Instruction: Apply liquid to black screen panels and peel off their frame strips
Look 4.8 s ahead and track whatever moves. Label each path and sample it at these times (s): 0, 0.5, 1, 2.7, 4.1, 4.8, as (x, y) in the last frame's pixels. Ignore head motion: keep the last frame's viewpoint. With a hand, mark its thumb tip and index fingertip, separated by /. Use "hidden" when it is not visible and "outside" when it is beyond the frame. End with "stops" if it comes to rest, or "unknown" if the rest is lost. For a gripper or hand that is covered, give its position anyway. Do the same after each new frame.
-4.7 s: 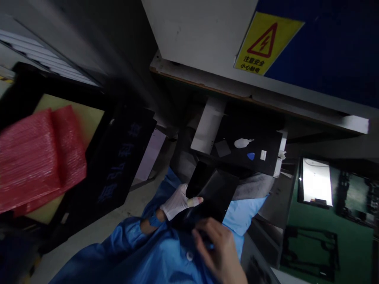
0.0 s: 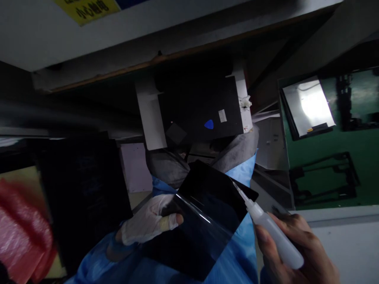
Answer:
black screen panel with clear film: (201, 225) (199, 218) (191, 197) (209, 125) (213, 126) (213, 124)
small white squeeze bottle: (275, 234) (281, 237) (291, 194) (199, 73) stops
small rectangular razor blade: (223, 116) (223, 116) (223, 116) (269, 111) (249, 115) (249, 119)
left hand: (189, 213)/(176, 218) (188, 210)/(182, 211) (176, 192)/(170, 197) (206, 109)/(211, 112) (202, 117)/(207, 111) (202, 115)/(206, 109)
right hand: (253, 219)/(269, 211) (259, 219)/(270, 218) (280, 186)/(281, 188) (265, 110)/(267, 125) (249, 114)/(255, 123) (249, 122)/(251, 130)

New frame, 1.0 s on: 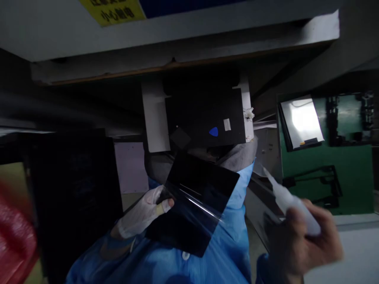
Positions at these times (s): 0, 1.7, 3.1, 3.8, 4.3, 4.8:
black screen panel with clear film: (193, 204) (213, 133) (217, 133) stops
small white squeeze bottle: (293, 207) (208, 83) stops
small rectangular razor blade: (227, 125) (272, 126) (252, 127) stops
left hand: (179, 198)/(171, 202) (212, 118)/(216, 120) (207, 124)/(211, 118) stops
right hand: (282, 198)/(280, 198) (269, 125)/(267, 138) (252, 126)/(256, 134) (251, 133)/(251, 140) (251, 130)/(258, 137) (251, 127)/(258, 138)

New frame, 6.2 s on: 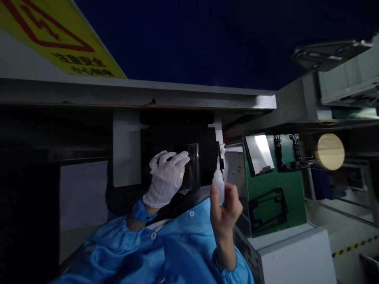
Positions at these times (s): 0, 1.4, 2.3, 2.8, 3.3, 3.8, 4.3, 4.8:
small white squeeze bottle: (218, 181) (224, 192) (226, 200) (213, 145) (199, 128) stops
left hand: (182, 162)/(188, 158) (182, 162)/(188, 158) (181, 162)/(187, 158) (180, 162)/(188, 158) (182, 170)/(188, 159) (185, 185)/(189, 158) (182, 183)/(189, 160) (181, 184)/(189, 161)
right hand: (214, 183)/(214, 187) (219, 188)/(222, 198) (222, 197)/(224, 206) (209, 147)/(212, 148) (215, 138)/(220, 135) (223, 163)/(225, 170) stops

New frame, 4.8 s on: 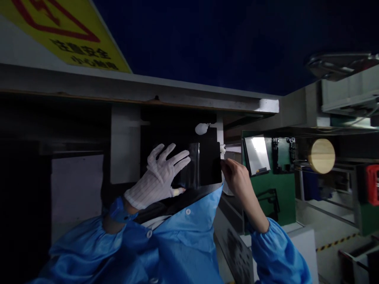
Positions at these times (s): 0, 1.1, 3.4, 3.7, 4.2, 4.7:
black screen panel with clear film: (189, 166) (189, 167) (207, 250) (214, 264) (217, 271) (217, 267)
small rectangular razor blade: (223, 162) (225, 164) (218, 141) stops
left hand: (180, 182)/(189, 160) (177, 181)/(186, 157) (196, 255)/(206, 237) (202, 251)/(206, 237) (204, 276)/(212, 244) (202, 267)/(208, 252)
right hand: (222, 163)/(223, 171) (225, 162)/(229, 171) (218, 263)/(216, 258) (225, 274)/(223, 273) (223, 280)/outside (223, 275)/(223, 279)

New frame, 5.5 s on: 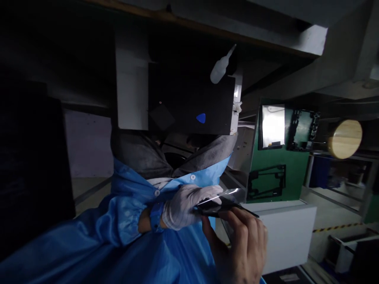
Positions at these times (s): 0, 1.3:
black screen panel with clear film: (226, 207) (222, 177)
left hand: (210, 207)/(218, 198) (218, 189)/(216, 138)
right hand: (213, 209)/(220, 209) (228, 177)/(229, 175)

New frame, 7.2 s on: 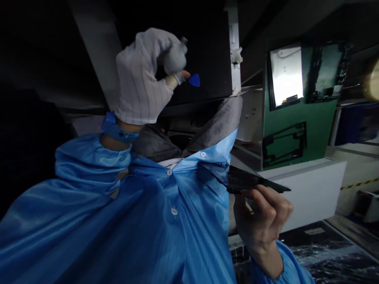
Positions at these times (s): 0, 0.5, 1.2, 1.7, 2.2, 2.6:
black screen panel with clear film: (249, 181) (250, 180) (251, 180) (249, 180) (250, 179) (238, 162)
small white squeeze bottle: (175, 57) (166, 51) (167, 44) stops
left hand: (191, 71)/(174, 48) (173, 68)/(163, 47) (225, 172)/(233, 174) (220, 169)/(233, 174) (226, 175)/(233, 173) (222, 168)/(239, 156)
right hand: (244, 185)/(241, 191) (247, 183)/(243, 188) (247, 180)/(243, 187) (243, 182)/(243, 186) (247, 183)/(247, 188) (242, 180)/(269, 178)

